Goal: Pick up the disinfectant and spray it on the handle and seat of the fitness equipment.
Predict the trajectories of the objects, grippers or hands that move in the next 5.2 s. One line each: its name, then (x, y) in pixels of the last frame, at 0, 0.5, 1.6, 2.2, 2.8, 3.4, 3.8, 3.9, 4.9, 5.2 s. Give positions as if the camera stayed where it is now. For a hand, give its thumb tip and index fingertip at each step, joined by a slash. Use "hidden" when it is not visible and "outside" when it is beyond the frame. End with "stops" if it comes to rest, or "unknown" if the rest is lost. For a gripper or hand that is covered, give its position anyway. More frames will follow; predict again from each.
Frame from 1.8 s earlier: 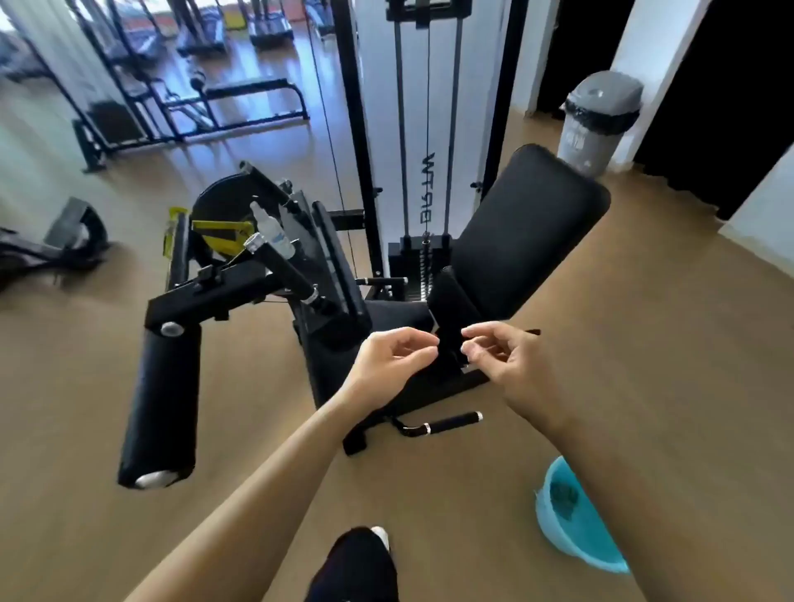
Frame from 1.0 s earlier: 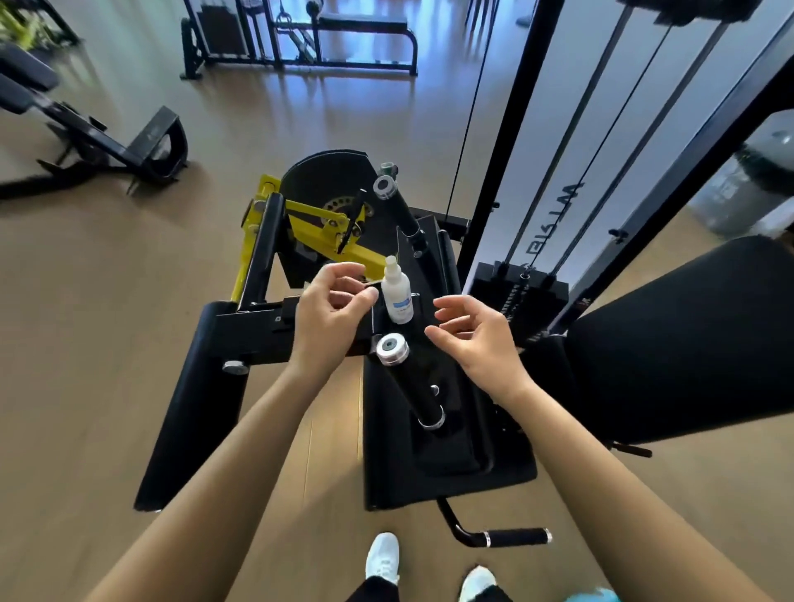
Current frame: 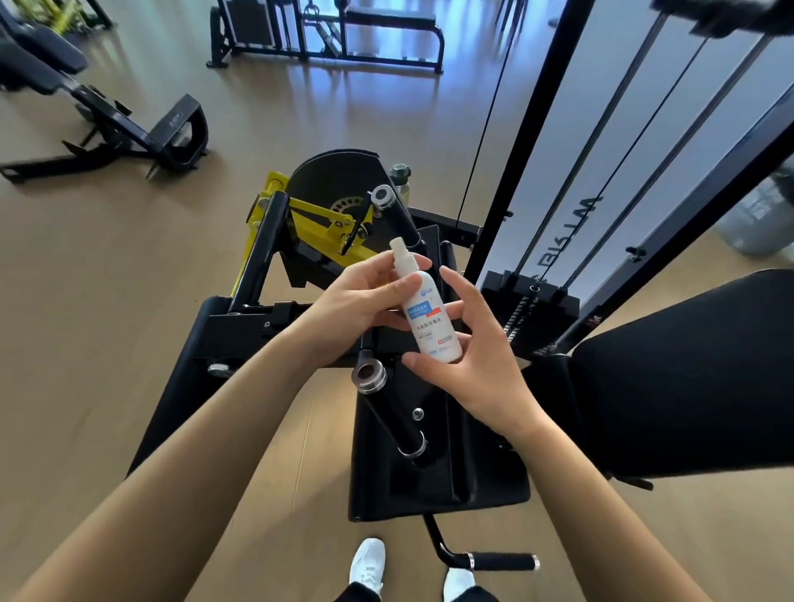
small white disinfectant spray bottle: (428, 310) (482, 375) (532, 501) (516, 489) (480, 459) (472, 444) (470, 446) (474, 439) (504, 425) (505, 331)
left hand: (419, 276)/(428, 265) (506, 341)/(478, 307) (502, 449)/(490, 422) (484, 435)/(482, 421) (336, 412)/(337, 377) (337, 410)/(351, 361) (337, 416)/(352, 362) (337, 419)/(352, 362) (340, 382)/(365, 357) (363, 269)/(381, 261)
right hand: (406, 354)/(443, 268) (457, 401)/(486, 284) (501, 526)/(505, 413) (484, 515)/(482, 414) (450, 466)/(448, 386) (446, 449)/(445, 382) (446, 449)/(444, 377) (455, 443)/(450, 380) (476, 429)/(480, 351) (482, 332)/(490, 266)

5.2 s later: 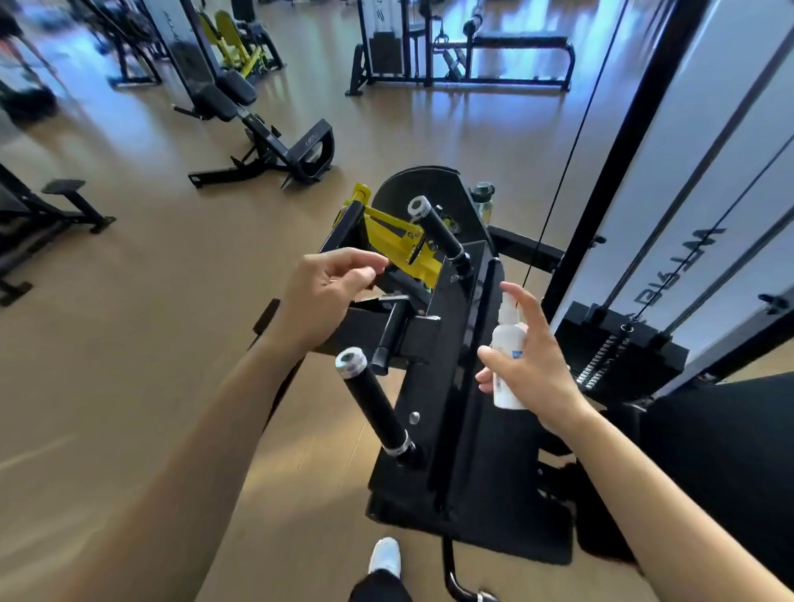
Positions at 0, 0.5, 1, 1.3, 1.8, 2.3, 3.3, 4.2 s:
small white disinfectant spray bottle: (509, 351) (462, 264) (478, 273) (501, 297) (521, 447) (524, 522) (542, 373) (539, 377)
left hand: (364, 269)/(384, 263) (401, 246)/(411, 202) (404, 254)/(414, 202) (405, 264)/(413, 211) (364, 337)/(386, 332) (355, 356)/(375, 347) (507, 505)/(500, 459) (462, 478)/(469, 453)
right hand: (487, 349)/(500, 283) (450, 266)/(459, 217) (466, 277)/(477, 233) (482, 297)/(503, 245) (496, 445)/(509, 383) (506, 522)/(509, 468) (530, 373)/(539, 336) (526, 381)/(525, 339)

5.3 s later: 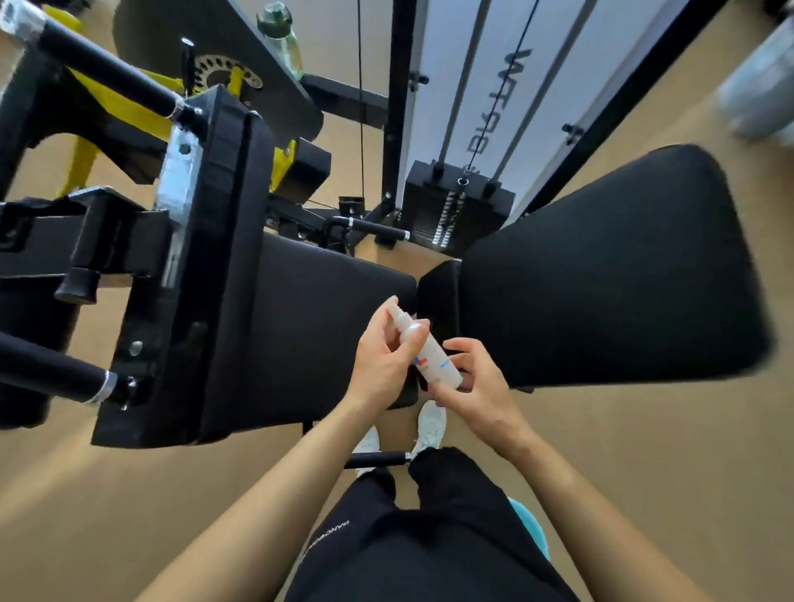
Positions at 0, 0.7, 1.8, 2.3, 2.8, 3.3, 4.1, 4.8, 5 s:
small white disinfectant spray bottle: (429, 353) (561, 302) (561, 318) (503, 344) (482, 277) (451, 343) (413, 321) (400, 354) (400, 363)
left hand: (423, 328)/(397, 296) (580, 299)/(577, 242) (575, 319)/(589, 273) (515, 343)/(520, 304) (493, 274)/(490, 239) (462, 341)/(462, 309) (425, 318)/(417, 283) (410, 349)/(401, 323) (409, 360)/(401, 331)
right hand: (424, 383)/(441, 347) (697, 328)/(710, 312) (661, 348)/(764, 325) (596, 380)/(638, 371) (550, 369)/(575, 369) (545, 368)/(569, 367) (489, 372)/(498, 377) stops

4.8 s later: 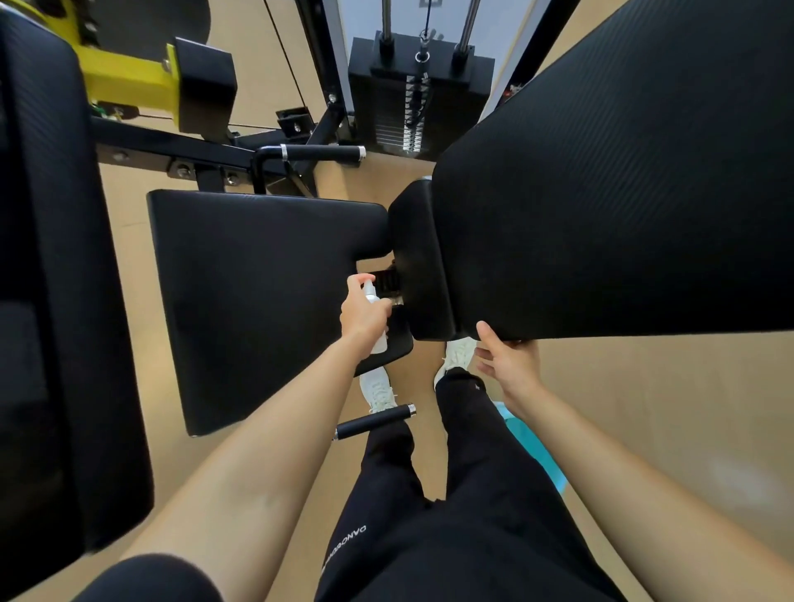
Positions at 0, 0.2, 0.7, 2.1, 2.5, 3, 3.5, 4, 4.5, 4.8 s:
small white disinfectant spray bottle: (376, 315) (377, 326) (375, 295) (329, 276) (301, 260) (299, 235) (361, 230) (326, 297) (353, 356) (398, 369)
left hand: (386, 307)/(370, 277) (387, 320)/(372, 286) (379, 284)/(345, 244) (264, 410)/(236, 393) (274, 413)/(253, 395) (276, 413)/(266, 401) (280, 408)/(273, 401) (285, 412)/(278, 405) (296, 425)/(280, 411) (280, 432)/(269, 416)
right hand: (480, 325)/(496, 325) (478, 324)/(493, 325) (412, 340)/(427, 321) (320, 285)/(310, 245) (292, 273)/(277, 228) (297, 244)/(283, 199) (356, 238)/(357, 196) (320, 304)/(309, 264) (348, 364)/(338, 323) (390, 373)/(387, 334)

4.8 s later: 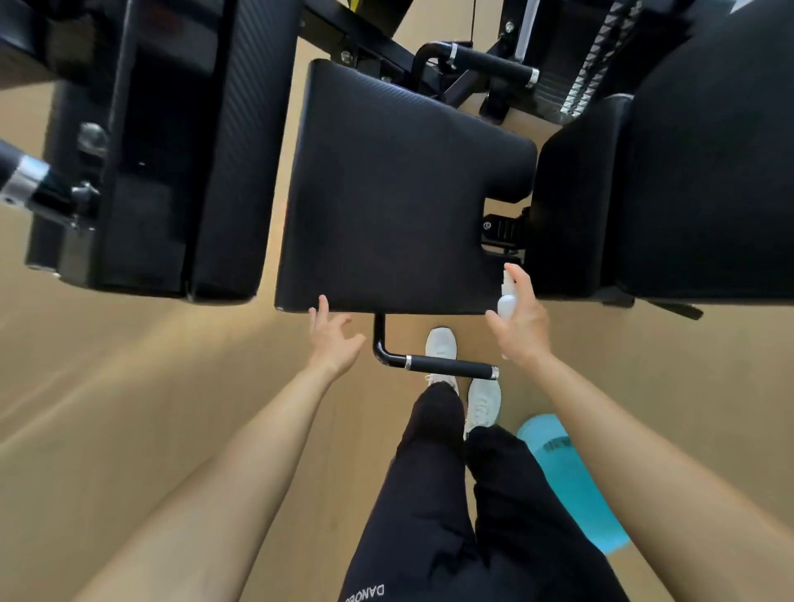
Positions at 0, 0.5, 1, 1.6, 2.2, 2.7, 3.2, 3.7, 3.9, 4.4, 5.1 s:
small white disinfectant spray bottle: (506, 310) (458, 315) (393, 343) (399, 347) (452, 400) (467, 420) (455, 415) (484, 417) (479, 414) (509, 268) (510, 103)
left hand: (359, 333)/(352, 316) (362, 348)/(356, 330) (356, 440)/(357, 427) (342, 467)/(346, 462) (385, 378)/(378, 350) (397, 368)/(384, 350) (397, 359)/(382, 349) (397, 360)/(382, 349) (395, 364)/(381, 350) (441, 258)/(425, 241) (443, 204)/(419, 158)
right hand: (495, 311)/(507, 267) (441, 315)/(463, 266) (377, 291)/(381, 333) (391, 298)/(388, 339) (444, 352)/(437, 391) (471, 373)/(458, 402) (461, 365)/(446, 398) (487, 376)/(477, 398) (473, 359)/(466, 396) (517, 207)/(495, 248) (496, 52)/(491, 89)

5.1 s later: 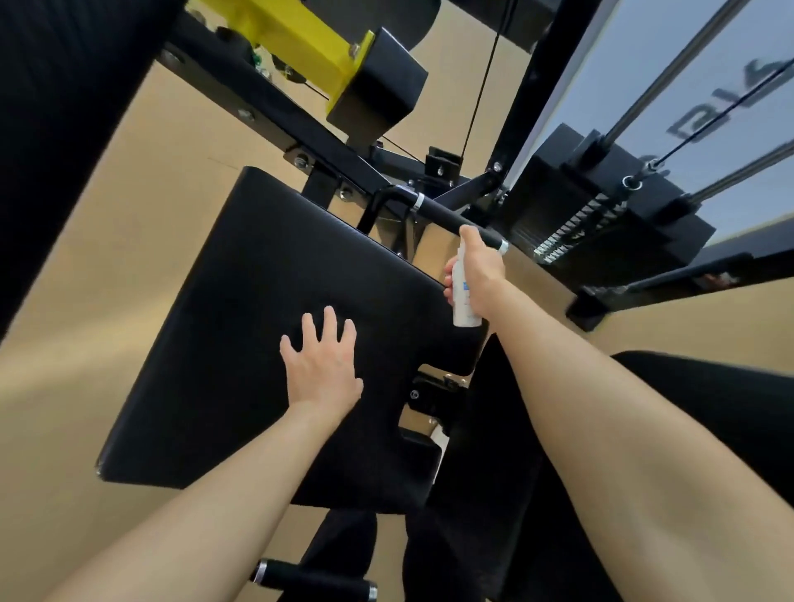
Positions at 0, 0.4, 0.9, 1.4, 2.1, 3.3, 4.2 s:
small white disinfectant spray bottle: (464, 288) (477, 255) (501, 280) (420, 439) outside outside outside
left hand: (362, 375)/(347, 313) (358, 373)/(346, 318) (360, 378)/(346, 318) (367, 434)/(351, 394) outside outside outside
right hand: (460, 228)/(446, 266) (473, 203)/(462, 230) (504, 229)/(490, 253) (414, 350)/(395, 420) outside outside outside

